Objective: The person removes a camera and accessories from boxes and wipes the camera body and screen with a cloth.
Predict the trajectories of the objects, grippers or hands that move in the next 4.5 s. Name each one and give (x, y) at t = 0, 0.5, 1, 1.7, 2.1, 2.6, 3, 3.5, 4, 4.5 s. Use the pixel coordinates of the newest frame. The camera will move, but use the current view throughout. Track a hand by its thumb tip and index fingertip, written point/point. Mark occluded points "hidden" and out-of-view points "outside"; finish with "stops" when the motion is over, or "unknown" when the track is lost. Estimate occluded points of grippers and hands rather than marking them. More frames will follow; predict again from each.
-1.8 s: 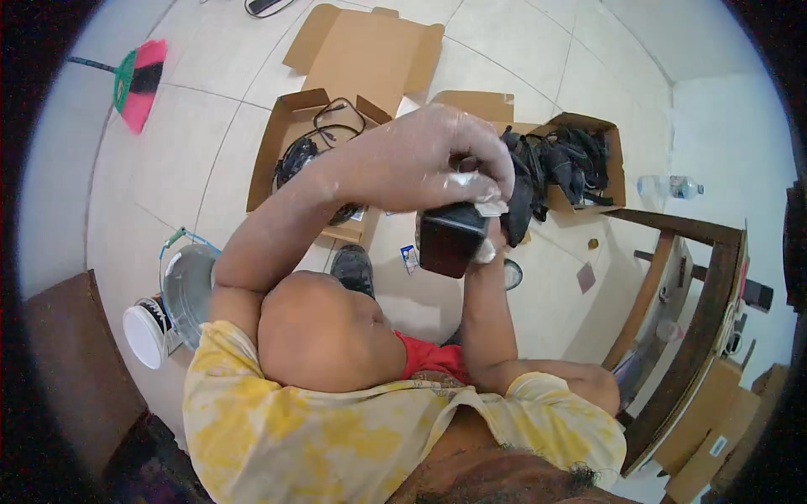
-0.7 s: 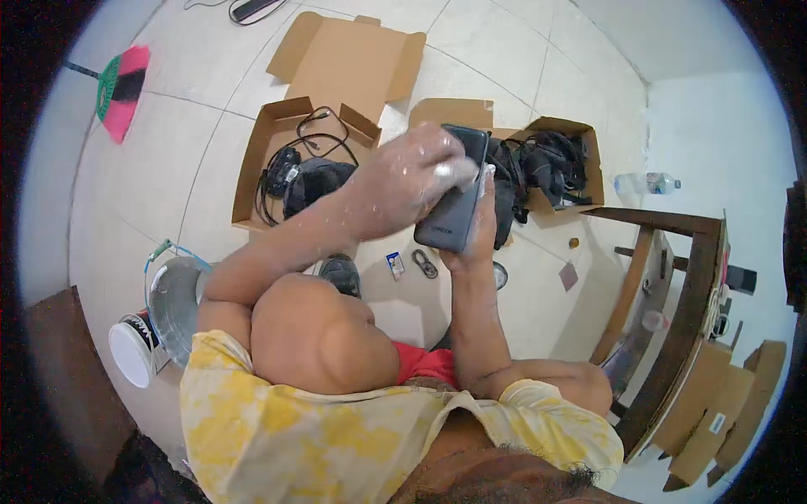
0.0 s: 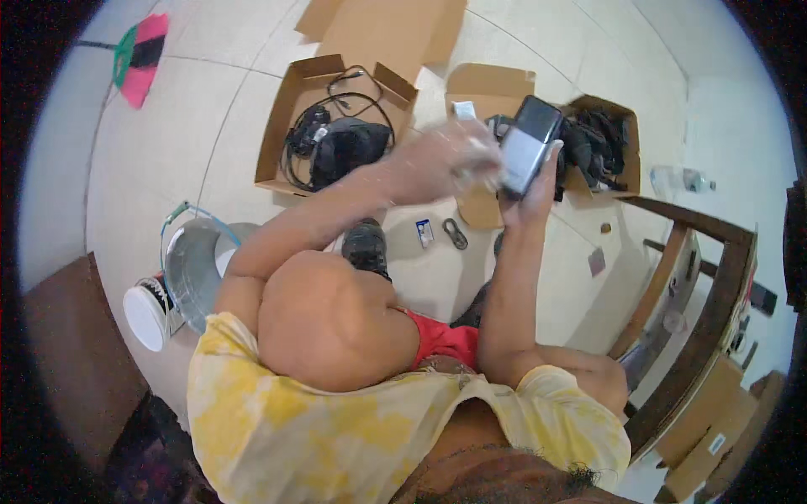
black and gray power bank: (530, 146) (544, 149) (497, 101) (417, 50) (431, 59) (431, 44) (565, 128) (583, 231) (566, 226) (567, 227)
white wipe cloth: (485, 157) (408, 103) hidden hidden hidden hidden hidden hidden hidden hidden
colorful thin book: hidden hidden (621, 373) (621, 373) (621, 371) (595, 294) (555, 242) (558, 246) stops
left hand: (474, 149)/(492, 143) (401, 82)/(417, 82) (460, 137)/(455, 95) (365, 84)/(396, 81) (387, 92)/(415, 87) (372, 74)/(408, 75) (533, 143)/(521, 110) (572, 239)/(573, 220) (548, 233)/(559, 207) (547, 234)/(558, 208)
right hand: (563, 148)/(525, 125) (573, 161)/(551, 131) (538, 126)/(538, 90) (642, 299)/(648, 294) (597, 374)/(616, 376) (575, 334)/(582, 324) (535, 274)/(543, 265) (534, 257)/(547, 250) stops

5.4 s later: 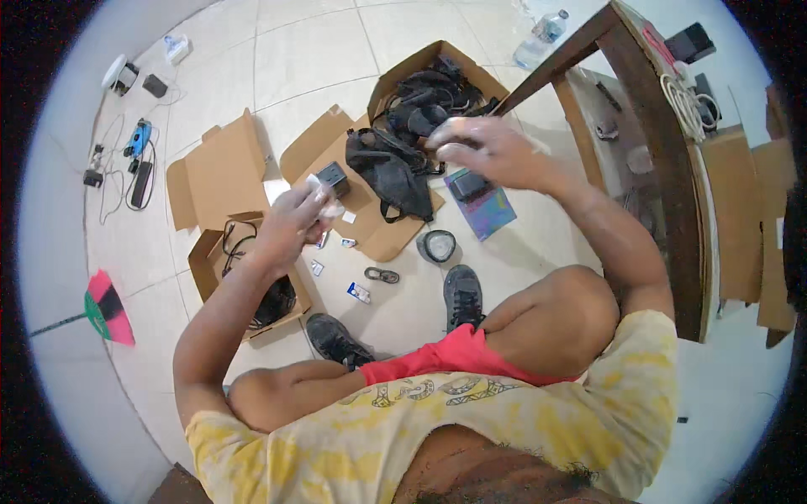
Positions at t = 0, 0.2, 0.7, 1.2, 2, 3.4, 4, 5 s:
white wipe cloth: (322, 198) (349, 157) (334, 169) (302, 152) (327, 162) hidden (229, 224) (266, 203)
left hand: (323, 190)/(335, 196) (341, 149)/(359, 152) (320, 190)/(325, 177) (297, 167)/(299, 161) (320, 158)/(321, 154) (185, 141)/(218, 131) (189, 213)/(212, 196) (288, 225)/(278, 199)
right hand: (446, 155)/(440, 145) (352, 175)/(351, 153) (349, 154)/(344, 142) (334, 139)/(339, 142) (335, 150)/(335, 145) (260, 119)/(264, 103) (238, 196)/(235, 171) (338, 172)/(324, 168)

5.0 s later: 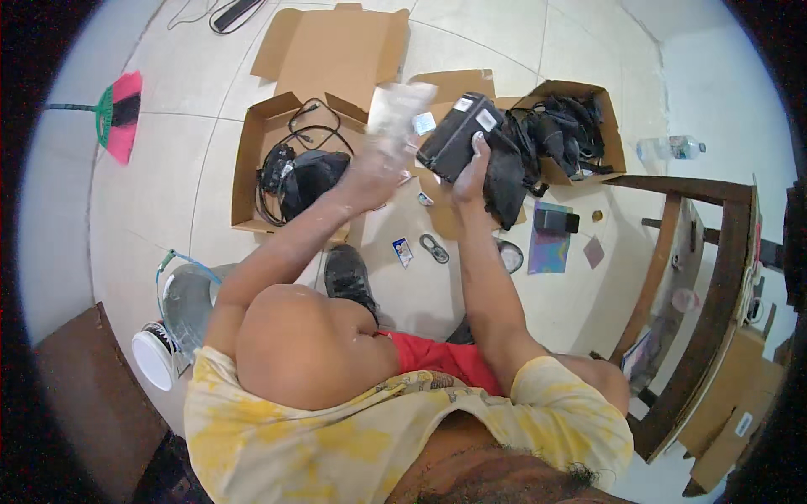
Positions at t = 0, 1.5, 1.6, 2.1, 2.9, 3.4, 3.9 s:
black and gray power bank: (459, 136) (452, 169) (451, 170) (467, 171) (461, 144) (447, 142) (457, 158)
white wipe cloth: (398, 113) (452, 114) (452, 113) (468, 145) (458, 119) (444, 134) (471, 114)
left hand: (410, 152)/(413, 118) (454, 173)/(437, 90) (460, 173)/(442, 93) (463, 231)/(470, 133) (451, 144)/(454, 92) (440, 190)/(440, 113) (465, 210)/(474, 121)
right hand: (477, 135)/(461, 120) (472, 122)/(456, 111) (482, 124)/(456, 113) (520, 136)/(467, 112) (510, 131)/(471, 102) (485, 131)/(449, 108) (511, 141)/(464, 113)

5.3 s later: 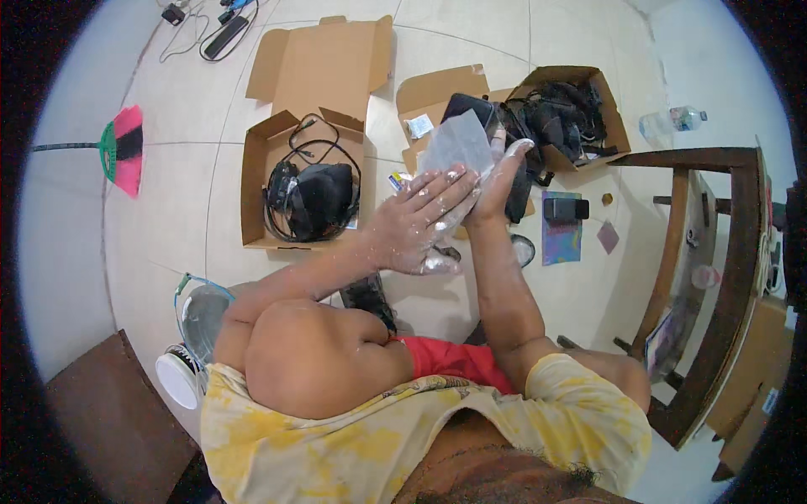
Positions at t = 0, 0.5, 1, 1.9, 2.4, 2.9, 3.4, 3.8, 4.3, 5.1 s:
black and gray power bank: (462, 139) (470, 158) (452, 166) (427, 180) (420, 190) (413, 194) (433, 184) (461, 148) (467, 141) (462, 125)
white wipe cloth: (455, 154) (473, 136) (462, 127) (427, 127) (432, 130) (412, 145) (434, 151) (460, 159) (460, 177) (454, 162)
left hand: (465, 265)/(476, 183) (475, 221)/(468, 132) (467, 169)/(473, 112) (399, 141)/(416, 122) (428, 145)/(427, 135) (400, 156)/(402, 121) (434, 211)/(433, 150) (461, 235)/(463, 154) (464, 255)/(469, 173) (461, 232)/(453, 148)
right hand: (530, 144)/(480, 120) (530, 147)/(481, 112) (495, 155)/(442, 120) (479, 145)/(425, 129) (462, 147)/(418, 135) (447, 143)/(404, 142) (467, 136)/(425, 130) (490, 132)/(455, 126) (486, 136)/(458, 127) (490, 133)/(453, 115)

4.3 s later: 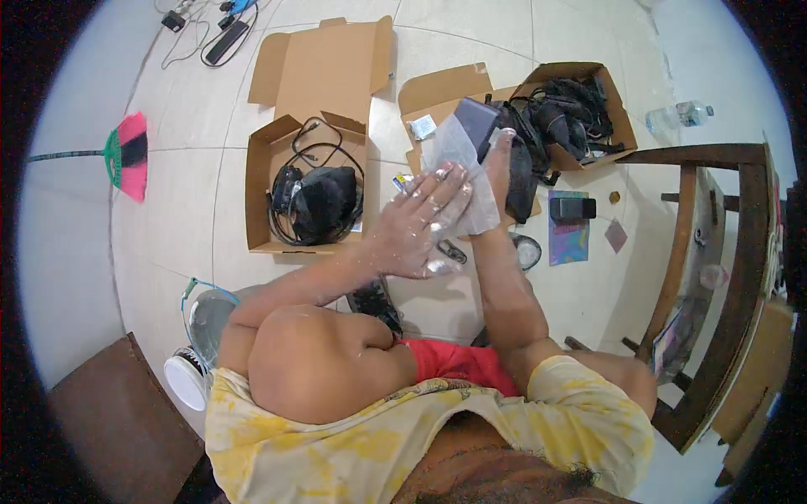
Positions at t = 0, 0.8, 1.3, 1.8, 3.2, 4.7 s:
black and gray power bank: (468, 141) (462, 125) (458, 146) (447, 145) (483, 134) (473, 145)
white wipe cloth: (460, 179) (453, 164) (461, 140) (438, 114) (465, 178) (476, 103)
left hand: (466, 258)/(469, 175) (462, 235)/(451, 150) (474, 242)/(477, 146) (444, 150)/(423, 78) (471, 253)/(470, 161) (498, 232)/(497, 121)
right hand: (487, 136)/(459, 126) (491, 133)/(452, 115) (469, 142)/(451, 121) (475, 133)/(458, 107) (538, 143)/(491, 112) (510, 146)/(487, 122)

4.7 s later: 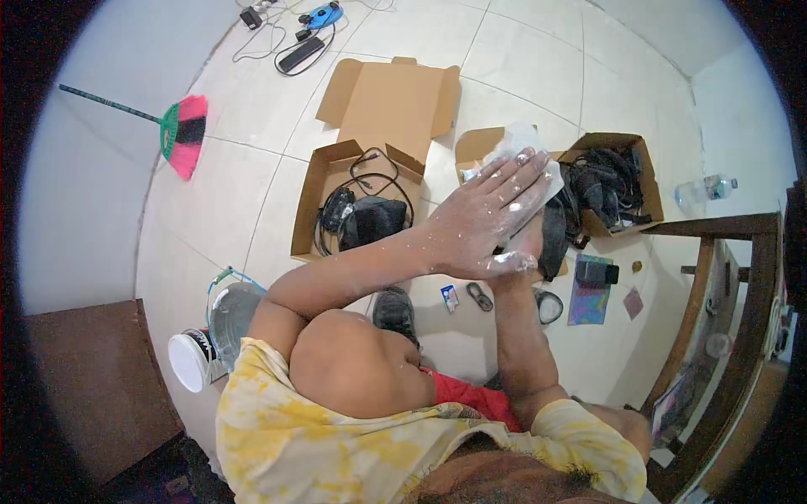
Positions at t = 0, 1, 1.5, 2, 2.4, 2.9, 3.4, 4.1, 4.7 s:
black and gray power bank: (514, 202) (530, 192) (517, 201) (520, 197) (515, 193) (540, 180) (499, 192) (496, 201) (485, 198)
white wipe cloth: (526, 166) (505, 210) (514, 218) (484, 213) (476, 216) (485, 195) (417, 121) (443, 170) (459, 205)
left hand: (529, 280)/(541, 184) (500, 298)/(515, 211) (508, 278)/(511, 193) (460, 193)/(487, 189) (443, 176)/(494, 199) (452, 179)/(471, 179) (420, 170)/(427, 147) (448, 188)/(471, 179) (445, 195)/(469, 190)
right hand: (547, 207)/(530, 182) (561, 200)/(530, 176) (549, 198)/(520, 172) (552, 200)/(529, 174) (537, 213)/(549, 181) (558, 188)/(563, 176) (536, 192)/(514, 171) (541, 207)/(538, 190) (529, 188)/(515, 169)

